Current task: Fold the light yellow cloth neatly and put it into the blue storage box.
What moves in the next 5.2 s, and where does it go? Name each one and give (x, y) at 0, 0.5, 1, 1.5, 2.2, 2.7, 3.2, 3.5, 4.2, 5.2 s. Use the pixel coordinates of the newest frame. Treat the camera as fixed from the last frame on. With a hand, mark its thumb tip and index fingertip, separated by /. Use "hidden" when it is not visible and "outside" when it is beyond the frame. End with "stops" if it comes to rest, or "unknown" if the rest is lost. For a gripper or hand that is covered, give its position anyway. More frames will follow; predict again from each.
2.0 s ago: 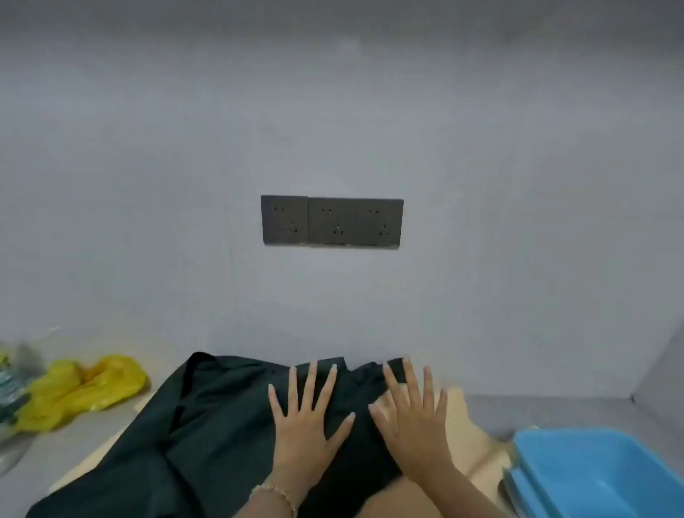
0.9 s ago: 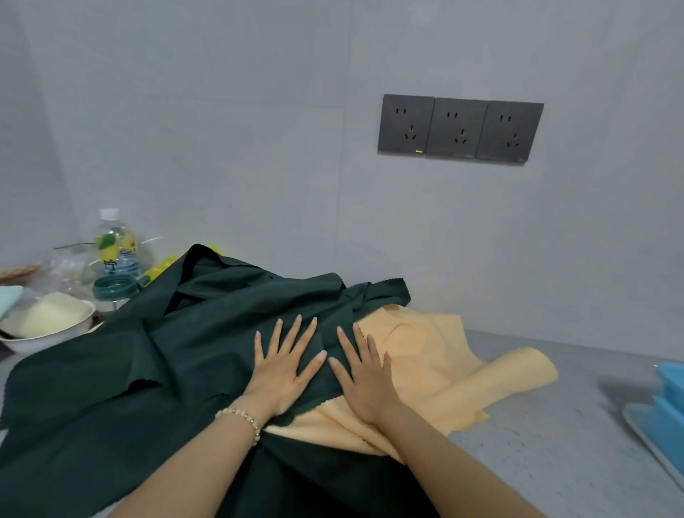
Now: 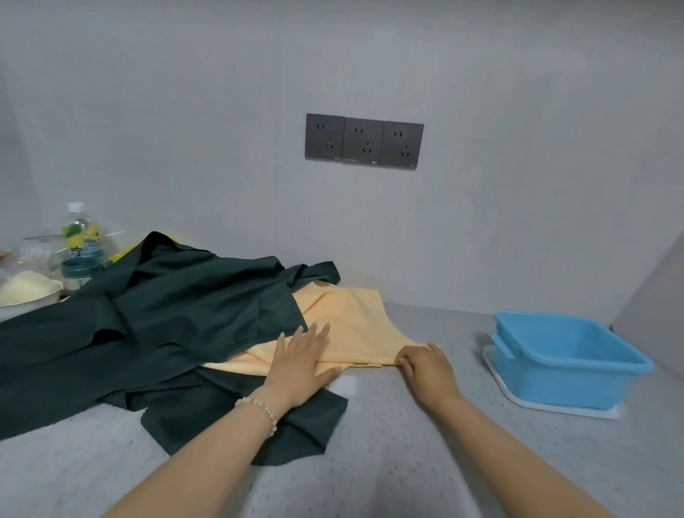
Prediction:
light yellow cloth: (358, 333) (355, 331) (356, 334) (375, 343) (388, 401) (372, 358) (408, 411) (446, 455) (474, 495) (411, 369)
left hand: (339, 364)/(327, 320) (318, 370)/(319, 338) (318, 366)/(332, 341) (318, 354)/(335, 334) (343, 415)/(322, 360) (313, 360)/(311, 326) (340, 376)/(335, 350) (351, 380)/(341, 354) (370, 384)/(366, 354) (354, 286)/(305, 233)
right hand: (404, 354)/(400, 366) (389, 368)/(377, 352) (381, 357)/(371, 347) (440, 355)/(423, 352) (392, 397)/(400, 369) (386, 348)/(389, 336) (441, 408)/(448, 385) (487, 453)/(488, 421) (469, 437)/(465, 406) (433, 353)/(476, 301)

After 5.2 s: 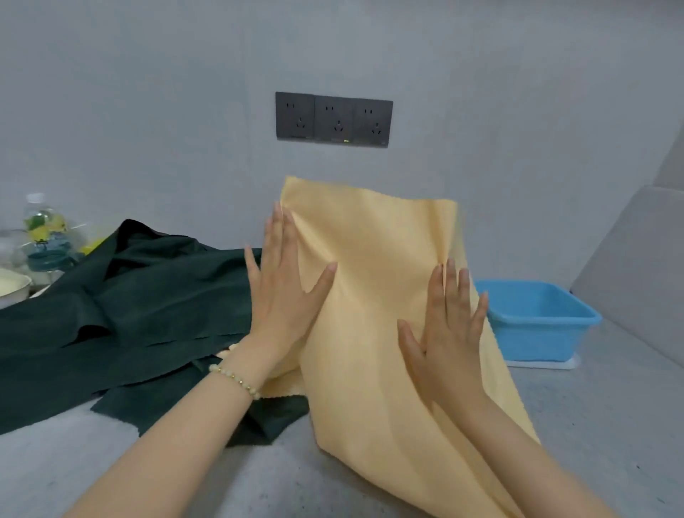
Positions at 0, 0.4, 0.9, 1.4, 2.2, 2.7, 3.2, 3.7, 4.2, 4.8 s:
light yellow cloth: (385, 331) (366, 325) (362, 356) (388, 353) (402, 336) (361, 349) (376, 341) (382, 338) (380, 344) (352, 415)
left hand: (329, 259)/(279, 209) (335, 272)/(311, 241) (332, 311)/(324, 295) (269, 277)/(271, 273) (351, 283)/(337, 294) (265, 305)/(255, 280) (317, 356)/(323, 351) (386, 411)/(376, 355) (334, 360)/(361, 340) (218, 451)/(207, 470)
right hand: (406, 317)/(442, 266) (385, 285)/(401, 257) (381, 312)/(387, 298) (289, 347)/(299, 343) (367, 341)/(367, 337) (375, 341)/(377, 322) (386, 386)/(398, 406) (409, 416)/(404, 377) (412, 385)/(426, 415) (460, 505)/(511, 505)

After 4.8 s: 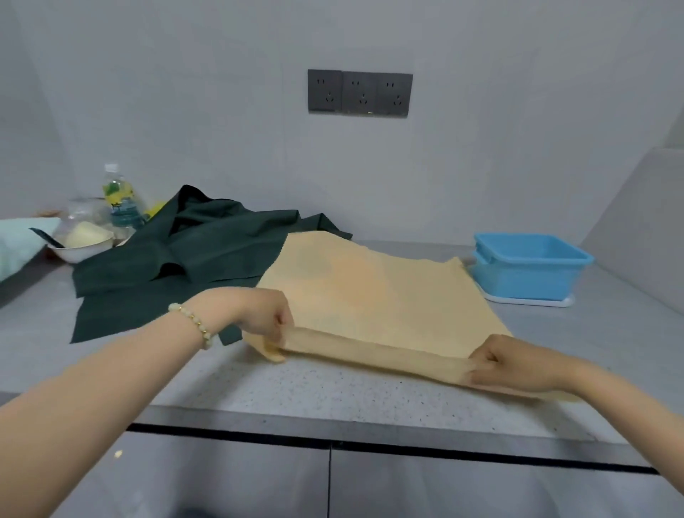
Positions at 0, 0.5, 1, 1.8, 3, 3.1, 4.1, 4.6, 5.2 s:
light yellow cloth: (379, 310) (382, 327) (367, 321) (374, 322) (371, 324) (371, 324) (371, 324) (372, 326) (375, 331)
left hand: (282, 336)/(277, 343) (281, 294)/(291, 286) (315, 304)/(314, 307) (326, 301)/(322, 303) (350, 327)/(347, 305) (348, 328)/(346, 306) (343, 265)/(341, 255) (331, 260)/(328, 258) (325, 293)/(310, 303)
right hand: (459, 376)/(496, 370) (450, 330)/(454, 315) (424, 318)/(433, 323) (429, 315)/(436, 319) (478, 339)/(490, 322) (475, 339)/(489, 321) (421, 282)/(423, 263) (416, 279)/(422, 278) (475, 340)/(458, 326)

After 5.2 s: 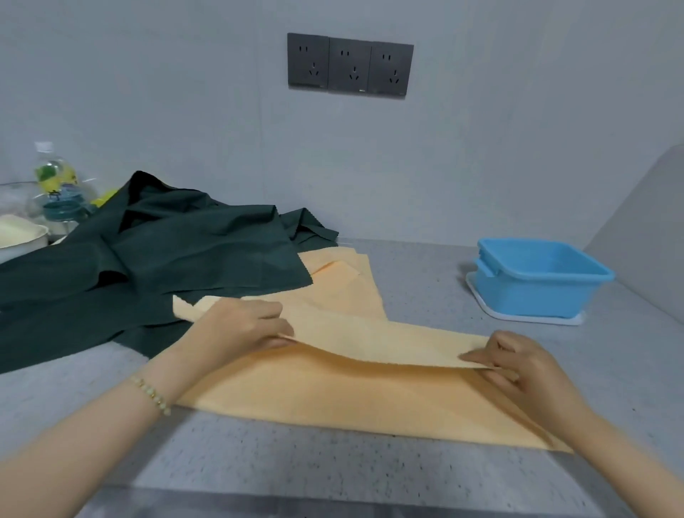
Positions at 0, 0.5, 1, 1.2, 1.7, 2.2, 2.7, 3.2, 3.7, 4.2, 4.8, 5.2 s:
light yellow cloth: (363, 368) (358, 381) (360, 385) (356, 388) (356, 388) (356, 388) (356, 388) (356, 388) (357, 385) (351, 361) (418, 352) (424, 364)
left hand: (301, 325)/(284, 332) (289, 403)/(297, 398) (304, 398)/(319, 383) (333, 323)/(342, 304) (335, 351)/(329, 320) (340, 354)/(329, 320) (336, 351)/(324, 319) (258, 336)/(245, 308) (370, 340)/(375, 337) (346, 314)/(345, 316) (381, 316)/(378, 303) (375, 361)/(400, 343)
right hand: (483, 376)/(464, 361) (483, 434)/(467, 416) (461, 396)/(442, 396) (378, 335)/(374, 315) (385, 369)/(394, 339) (493, 368)/(515, 347) (361, 366)/(372, 333) (358, 369)/(370, 335) (364, 437)/(361, 375) (399, 395)/(383, 388) (469, 330)/(450, 322) (491, 391)/(468, 366)

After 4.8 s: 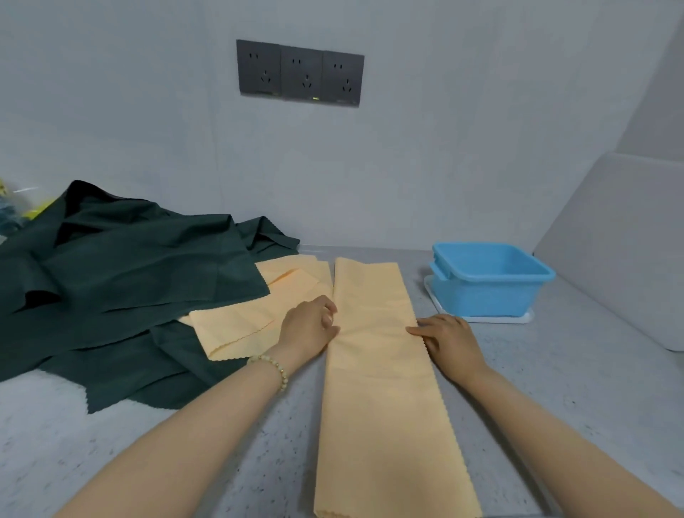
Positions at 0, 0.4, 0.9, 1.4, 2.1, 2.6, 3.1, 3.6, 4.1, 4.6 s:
light yellow cloth: (376, 358) (379, 370) (374, 369) (372, 325) (367, 326) (367, 326) (367, 326) (373, 367) (377, 354) (373, 384)
left hand: (337, 324)/(334, 311) (329, 371)/(354, 351) (326, 399)/(339, 383) (333, 342)/(324, 370) (345, 327)/(336, 316) (359, 340)/(344, 311) (373, 411)/(360, 356) (347, 454)/(350, 369) (331, 371)/(356, 339) (322, 397)/(344, 375)
right hand: (424, 333)/(406, 326) (442, 394)/(420, 370) (432, 405)/(407, 384) (415, 340)/(423, 356) (410, 326)/(415, 324) (381, 341)/(393, 317) (383, 399)/(391, 355) (407, 453)/(407, 377) (417, 389)/(401, 363) (422, 418)/(396, 388)

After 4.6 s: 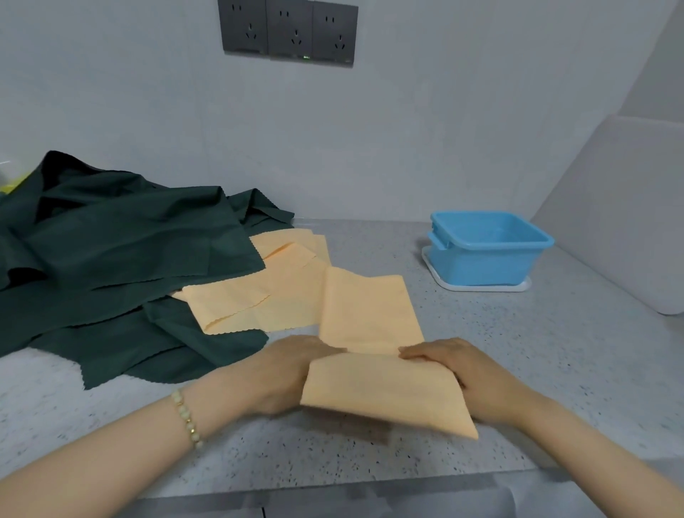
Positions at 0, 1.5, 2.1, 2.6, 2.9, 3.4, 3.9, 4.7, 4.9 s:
light yellow cloth: (374, 352) (362, 319) (367, 336) (367, 336) (367, 336) (366, 338) (368, 316) (362, 320) (358, 318)
left hand: (323, 367)/(344, 345) (343, 284)/(341, 267) (345, 304)/(340, 280) (365, 345)/(344, 302) (361, 378)/(360, 338) (319, 350)/(331, 331) (330, 318)/(315, 336) (328, 317)/(322, 278) (340, 307)/(338, 283)
right hand: (422, 384)/(397, 356) (384, 289)/(378, 281) (371, 304)/(377, 283) (387, 346)/(381, 316) (403, 402)/(390, 342) (416, 366)/(405, 337) (404, 332)/(416, 339) (348, 312)/(341, 293) (348, 312)/(341, 293)

